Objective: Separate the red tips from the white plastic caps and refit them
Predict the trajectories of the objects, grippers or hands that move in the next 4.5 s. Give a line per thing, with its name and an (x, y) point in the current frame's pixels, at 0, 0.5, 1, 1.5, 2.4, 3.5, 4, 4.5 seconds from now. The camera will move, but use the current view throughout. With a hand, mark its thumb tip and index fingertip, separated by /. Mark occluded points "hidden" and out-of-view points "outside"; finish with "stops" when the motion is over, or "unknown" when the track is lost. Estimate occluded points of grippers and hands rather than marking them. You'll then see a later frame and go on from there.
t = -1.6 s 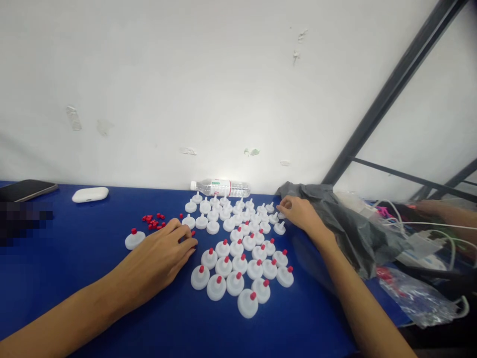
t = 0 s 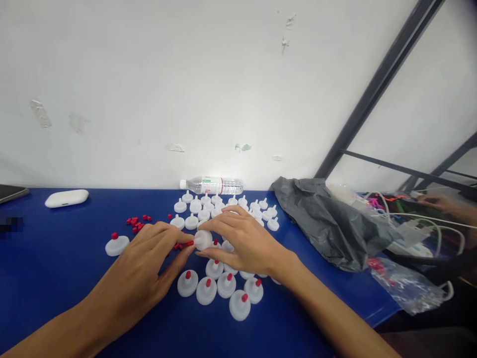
white plastic cap: (203, 240) (201, 244) (257, 188) (273, 194) hidden hidden hidden hidden
white plastic cap: (187, 283) (187, 283) (187, 283) (187, 283) (189, 283) (203, 257) (255, 190) (265, 198)
left hand: (190, 249)/(192, 244) (190, 251)/(188, 249) (178, 236)/(167, 258) (187, 254)/(197, 255) (193, 272)/(184, 285) (189, 255)/(184, 272) (170, 218)/(148, 249) (188, 255)/(196, 258)
right hand: (201, 257)/(198, 232) (195, 260)/(191, 241) (253, 195)/(252, 184) (273, 192)/(271, 192) (258, 187)/(252, 196) (200, 268)/(199, 253) (251, 198)/(249, 191) (262, 196)/(262, 195)

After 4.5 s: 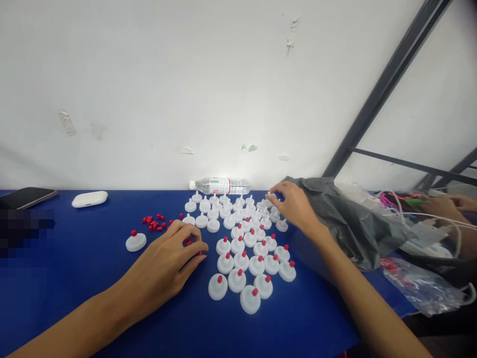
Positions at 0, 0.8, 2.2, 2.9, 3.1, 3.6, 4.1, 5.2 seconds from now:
white plastic cap: (218, 287) (218, 287) (278, 185) (273, 207) (273, 207) (272, 208) (272, 207) hidden
white plastic cap: (225, 264) (225, 264) (225, 264) (225, 264) (225, 264) (225, 264) (219, 261) (222, 243)
left hand: (201, 251)/(208, 254) (208, 267)/(223, 255) (195, 243)/(195, 252) (197, 249)/(205, 250) (197, 248)/(204, 250) (195, 247)/(201, 247) (209, 264)/(225, 255) (212, 243)/(204, 264)
right hand: (269, 195)/(270, 194) (267, 203)/(266, 205) (276, 186)/(276, 182) (262, 204)/(261, 205) (263, 204)/(261, 206) (263, 207)/(261, 210) (264, 202)/(260, 201) (213, 256)/(206, 240)

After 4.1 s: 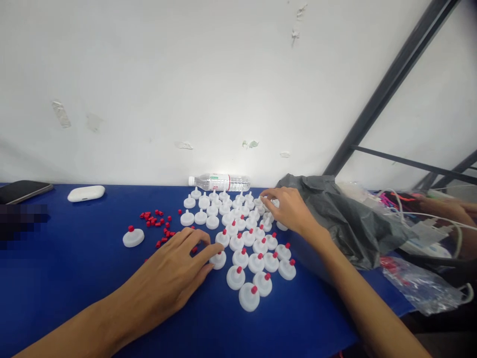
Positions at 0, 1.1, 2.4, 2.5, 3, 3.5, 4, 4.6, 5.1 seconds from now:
white plastic cap: (218, 259) (220, 240) (275, 223) (275, 219) hidden hidden hidden hidden hidden
white plastic cap: hidden hidden hidden hidden hidden (244, 212) (220, 240) (218, 248) (258, 201)
left hand: (208, 261)/(224, 252) (211, 240)/(202, 261) (202, 256)/(212, 257) (202, 256)/(213, 256) (203, 256)/(213, 253) (197, 247)/(211, 240) (207, 252)/(210, 257) (207, 253)/(204, 270) (209, 252)/(205, 262)
right hand: (264, 199)/(260, 198) (211, 253)/(205, 236) (274, 225)/(274, 225) (272, 218)/(274, 219) (243, 223)/(238, 227) (243, 217)/(242, 216) (223, 246)/(213, 255) (213, 259)/(207, 244) (255, 202)/(255, 199)

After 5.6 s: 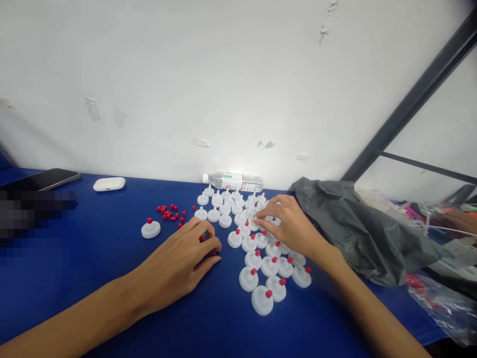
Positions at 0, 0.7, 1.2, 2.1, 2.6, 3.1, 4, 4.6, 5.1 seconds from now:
white plastic cap: (243, 230) (242, 221) (232, 240) (243, 224) (240, 231) stops
white plastic cap: (235, 240) (235, 240) (235, 240) (235, 240) (235, 240) (235, 240) (236, 238) (228, 240) (222, 242)
left hand: (216, 253)/(219, 256) (214, 245)/(220, 245) (228, 248)/(224, 240) (217, 253)/(218, 255) (214, 250)/(216, 250) (214, 249)/(216, 251) (222, 249)/(224, 242) (207, 234)/(196, 260) (216, 253)/(219, 254)
right hand: (255, 220)/(254, 221) (247, 235)/(242, 226) (239, 246)/(227, 238) (250, 225)/(238, 227) (249, 228)/(240, 234) (249, 231)/(236, 229) (238, 248)/(229, 240) (254, 230)/(249, 233) (246, 234)/(231, 228)

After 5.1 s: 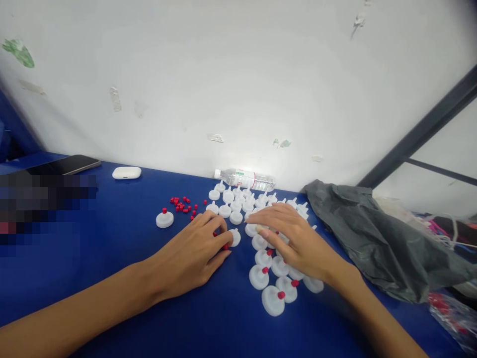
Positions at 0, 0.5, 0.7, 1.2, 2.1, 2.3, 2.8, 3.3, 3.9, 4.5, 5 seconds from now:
white plastic cap: hidden (272, 237) (274, 212) (254, 245) (280, 213) (275, 231) hidden hidden hidden (268, 237) (268, 237)
white plastic cap: (259, 242) (259, 242) (259, 242) (259, 242) (259, 242) (259, 242) (259, 242) (259, 226) (252, 247) (279, 206) (249, 245)
left hand: (228, 248)/(230, 249) (223, 240)/(225, 242) (224, 240)/(225, 242) (241, 250)/(240, 245) (229, 248)/(232, 256) (228, 254)/(233, 261) (220, 246)/(223, 249) (226, 240)/(229, 243) (242, 253)/(242, 250) (221, 226)/(214, 244) (224, 252)/(224, 259)
right hand: (260, 232)/(245, 224) (274, 235)/(273, 234) (280, 214)/(280, 214) (248, 264)/(249, 240) (282, 217)/(279, 212) (275, 228)/(274, 227) (267, 248)/(261, 247) (261, 235)/(250, 225) (252, 258)/(241, 242) (279, 212)/(276, 202) (261, 233)/(259, 231)

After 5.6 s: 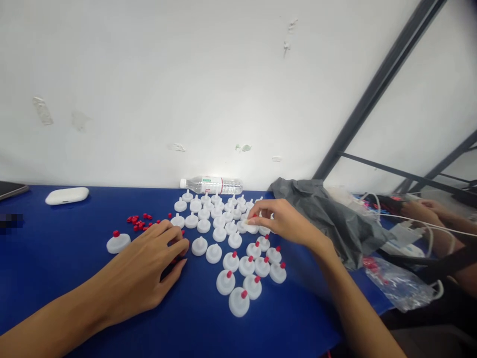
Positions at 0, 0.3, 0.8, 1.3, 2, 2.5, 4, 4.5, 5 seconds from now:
white plastic cap: (252, 226) (244, 213) (223, 262) (212, 258) (253, 218) (248, 231) (246, 232) hidden hidden
white plastic cap: (263, 244) (263, 244) (263, 244) (263, 244) (263, 244) (263, 244) (246, 206) (223, 220) (212, 250)
left hand: (185, 256)/(184, 262) (185, 254)/(187, 257) (202, 260)/(212, 253) (194, 262)/(192, 285) (196, 275)/(194, 293) (187, 265)/(188, 277) (179, 241)/(186, 245) (190, 253)/(198, 250) (196, 259)/(202, 264)
right hand: (247, 221)/(250, 224) (240, 217)/(240, 216) (206, 294)/(215, 246) (201, 287)/(199, 247) (248, 216)/(251, 217) (249, 229)/(251, 231) (252, 207)/(246, 204) (230, 230)/(216, 213) (208, 264)/(199, 242)

